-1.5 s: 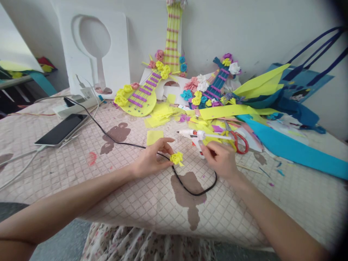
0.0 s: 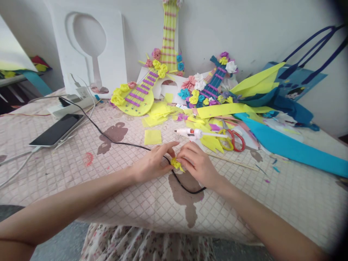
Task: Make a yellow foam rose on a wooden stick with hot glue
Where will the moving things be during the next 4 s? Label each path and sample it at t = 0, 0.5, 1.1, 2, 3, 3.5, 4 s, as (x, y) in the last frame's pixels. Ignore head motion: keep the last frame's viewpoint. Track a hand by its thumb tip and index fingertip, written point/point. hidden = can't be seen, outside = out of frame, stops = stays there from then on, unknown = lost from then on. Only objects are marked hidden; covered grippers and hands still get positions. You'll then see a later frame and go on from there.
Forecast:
yellow foam rose: (177, 164) (175, 157) (171, 151) (170, 151) (174, 158) (173, 154) (171, 153)
thin wooden stick: (237, 164) (237, 164) (237, 164) (237, 164) (232, 161) (230, 160) (202, 162)
left hand: (173, 165)/(179, 144) (169, 161)/(173, 138) (167, 154)/(167, 133) (165, 154)/(167, 131) (168, 162)/(172, 136) (167, 157)/(173, 135) (165, 155)/(174, 134)
right hand: (180, 159)/(179, 163) (198, 149)/(197, 154) (191, 160)/(193, 166) (182, 162)/(182, 157) (228, 142)/(231, 152) (222, 156)/(221, 159) (210, 163)/(202, 164)

